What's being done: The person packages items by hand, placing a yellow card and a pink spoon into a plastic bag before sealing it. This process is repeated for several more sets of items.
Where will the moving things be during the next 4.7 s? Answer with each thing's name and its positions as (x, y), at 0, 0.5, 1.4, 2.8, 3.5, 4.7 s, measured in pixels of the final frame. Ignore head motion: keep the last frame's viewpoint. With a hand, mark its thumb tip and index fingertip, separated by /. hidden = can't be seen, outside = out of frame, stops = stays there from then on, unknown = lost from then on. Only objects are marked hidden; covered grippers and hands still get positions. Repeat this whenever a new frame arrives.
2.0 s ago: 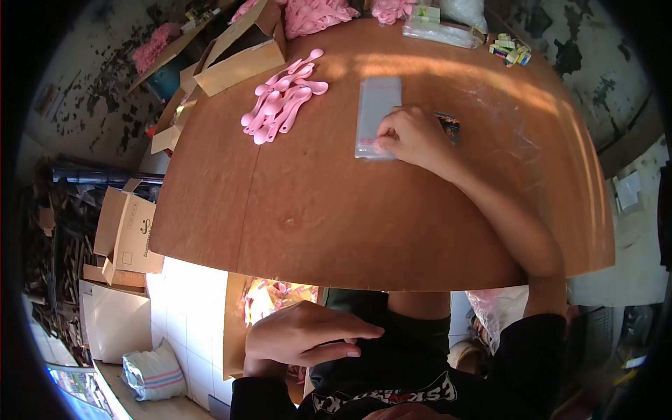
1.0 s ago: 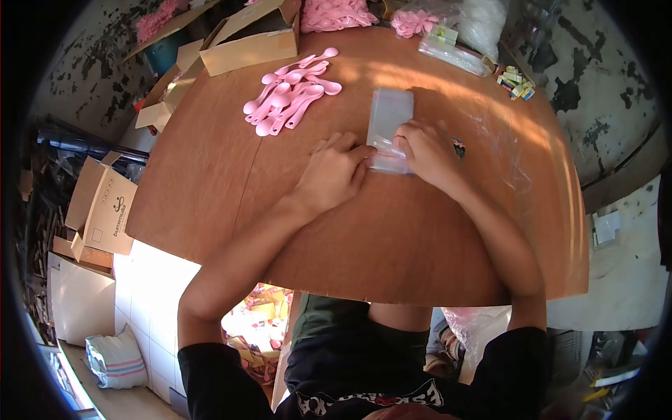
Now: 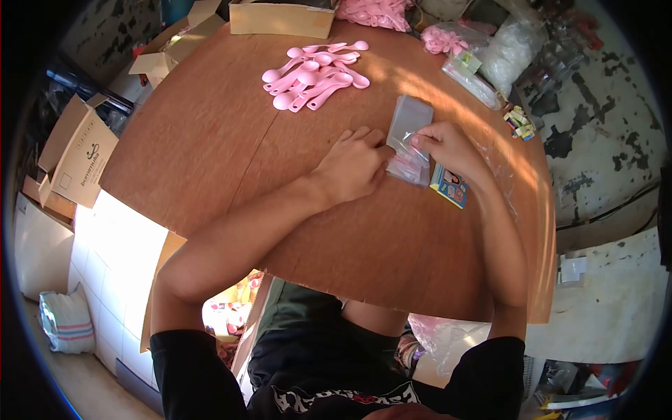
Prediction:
clear plastic bag: (411, 139) (409, 142) (431, 218) (457, 239) (437, 253) (428, 253)
yellow-backed printed card: (449, 186) (453, 186) (460, 187) (457, 269) (481, 212) hidden
left hand: (379, 167)/(393, 149) (388, 166)/(398, 143) (412, 205)/(415, 194) (440, 235)/(444, 202) (429, 244)/(434, 221) (415, 277)/(432, 245)
right hand: (414, 143)/(417, 149) (420, 166)/(421, 170) (464, 205)/(469, 196) (480, 232)/(459, 229) (518, 214)/(509, 205) (425, 266)/(415, 261)

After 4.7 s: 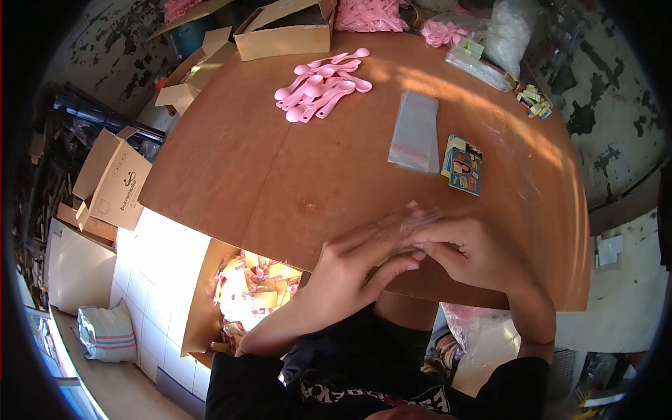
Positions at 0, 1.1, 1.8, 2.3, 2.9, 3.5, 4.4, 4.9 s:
clear plastic bag: (415, 226) (346, 256) (362, 247) (392, 251) (454, 230) (461, 161) (430, 254) (425, 254)
yellow-backed printed card: hidden (337, 279) (355, 274) (384, 280) (420, 243) (448, 178) (403, 300) (399, 295)
pink plastic spoon: (354, 81) (354, 81) (434, 174) (409, 216) (470, 214) (444, 156) (382, 235) (383, 239)
left hand: (409, 253)/(417, 218) (351, 277)/(344, 245) (369, 268)/(358, 232) (404, 269)/(394, 236) (416, 280)/(384, 212) (407, 261)/(395, 204) (424, 233)/(429, 217) (416, 247)/(434, 229)
right hand: (423, 244)/(413, 239) (379, 183)/(382, 174) (421, 190)/(417, 142) (424, 217)/(430, 174) (516, 217)/(525, 195) (468, 142)/(466, 119) (461, 217)/(471, 208) (459, 235)/(460, 226)

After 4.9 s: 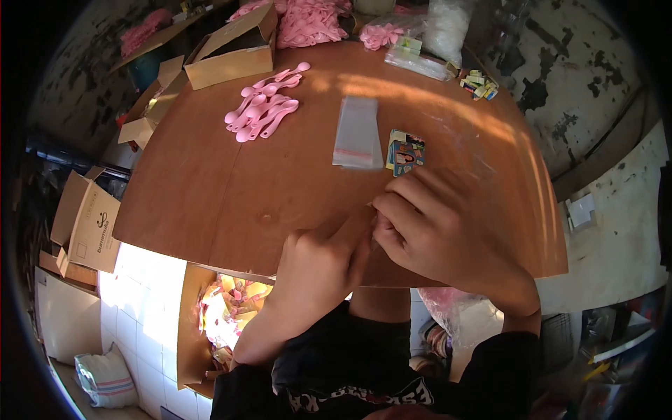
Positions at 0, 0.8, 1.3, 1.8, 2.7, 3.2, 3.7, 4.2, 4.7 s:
clear plastic bag: (357, 234) (348, 236) (377, 195) (343, 219) (329, 247) (307, 273) (252, 355) hidden hidden
yellow-backed printed card: (340, 276) (331, 269) (361, 217) (339, 239) (324, 263) (308, 293) (250, 361) hidden hidden
pink plastic spoon: (329, 237) (330, 242) (368, 196) (325, 204) (313, 224) (292, 249) hidden hidden hidden
left hand: (355, 232)/(367, 213) (320, 219)/(321, 205) (351, 229)/(329, 173) (335, 210)/(337, 193) (293, 217)/(308, 207) (298, 281)/(289, 238) (241, 358)/(236, 331) (221, 293)/(194, 282) (209, 239)/(201, 224)
right hand: (392, 214)/(388, 204) (477, 133)/(481, 128) (380, 198)/(382, 181) (359, 196)/(357, 182) (363, 217)/(351, 213) (330, 272)/(328, 246) (388, 251)/(383, 232) (367, 148)/(368, 141) (359, 142)/(359, 141)

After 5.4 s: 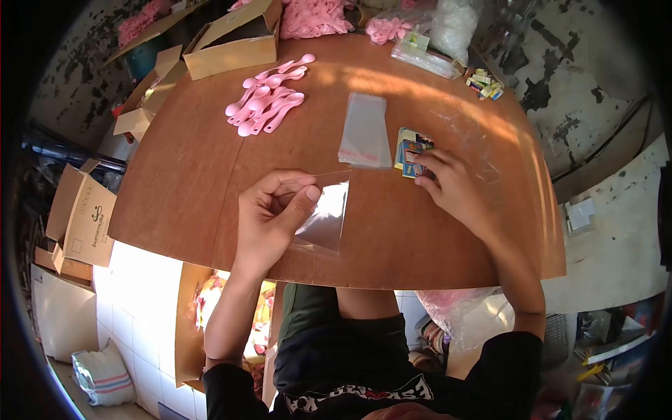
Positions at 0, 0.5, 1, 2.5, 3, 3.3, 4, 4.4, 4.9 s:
clear plastic bag: (320, 212) (320, 219) (326, 250) (271, 232) (306, 237) (319, 244) (335, 260) (335, 255) (340, 256)
yellow-backed printed card: (417, 156) (406, 170) (353, 209) (281, 255) (312, 260) (326, 278) (338, 297) (332, 295) (324, 294)
pink plastic spoon: (285, 112) (285, 112) (285, 112) (295, 110) (322, 174) (324, 213) (346, 242) (345, 250) (343, 257)
left hand: (314, 192)/(312, 181) (328, 196)/(330, 191) (347, 222)/(348, 222) (295, 238)/(283, 210) (329, 245)/(314, 213) (337, 239)/(327, 211) (353, 254)/(340, 211) (350, 262)/(338, 219) (339, 270)/(344, 220)
right hand: (419, 177)/(421, 163) (449, 156)/(448, 154) (379, 184)/(384, 177) (301, 119)/(299, 116) (323, 181)/(331, 132) (333, 205)/(330, 174) (353, 218)/(354, 210) (357, 219)/(350, 211) (364, 217)/(361, 213)

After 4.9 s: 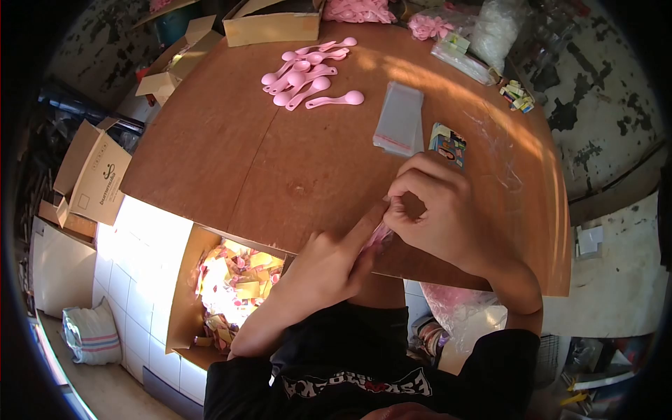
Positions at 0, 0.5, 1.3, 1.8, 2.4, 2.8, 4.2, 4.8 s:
clear plastic bag: (378, 233) (350, 216) (443, 207) (442, 192) (401, 203) (397, 214) (363, 266) hidden
yellow-backed printed card: (354, 271) (347, 267) (415, 225) (423, 214) (394, 227) (392, 232) (357, 281) hidden
pink plastic spoon: (376, 236) (342, 215) (438, 208) (431, 208) (389, 191) (385, 199) (349, 240) hidden
left hand: (368, 250)/(382, 199) (352, 229)/(325, 167) (417, 246)/(412, 198) (417, 224)/(401, 154) (388, 195)/(387, 163) (376, 189)/(386, 175) (354, 264)/(351, 240) (298, 307)/(300, 281)
right hand: (402, 200)/(401, 195) (593, 153)/(591, 153) (458, 198)/(456, 176) (447, 169)/(438, 167) (424, 187)/(416, 178) (422, 191)/(415, 178) (412, 222)/(407, 210) (404, 133)/(405, 129)

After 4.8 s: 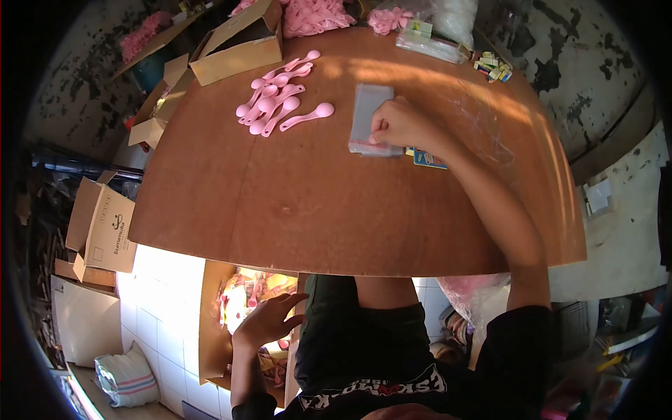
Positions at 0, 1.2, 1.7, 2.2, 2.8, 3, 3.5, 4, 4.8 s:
clear plastic bag: (372, 120) (315, 246) (309, 227) (330, 233) (340, 233) (346, 233) (345, 231) (346, 241) (342, 223)
yellow-backed printed card: (428, 156) (425, 144) (427, 143) (366, 158) (330, 239) (336, 241) (330, 243) (336, 252) (336, 238)
left hand: (307, 320)/(307, 296) (304, 238)/(300, 226) (297, 217)/(288, 189) (335, 209)/(329, 182) (349, 226)/(349, 200) (354, 230)/(354, 208) (348, 222)/(346, 202) (354, 224)/(356, 205) (359, 191)/(362, 180)
right hand: (376, 134)/(377, 129) (430, 167)/(428, 148) (440, 159)/(436, 149) (416, 151)/(413, 134) (370, 226)/(361, 215) (369, 235)/(357, 226) (372, 230)/(360, 217) (375, 230)/(367, 218) (376, 217)/(366, 200)

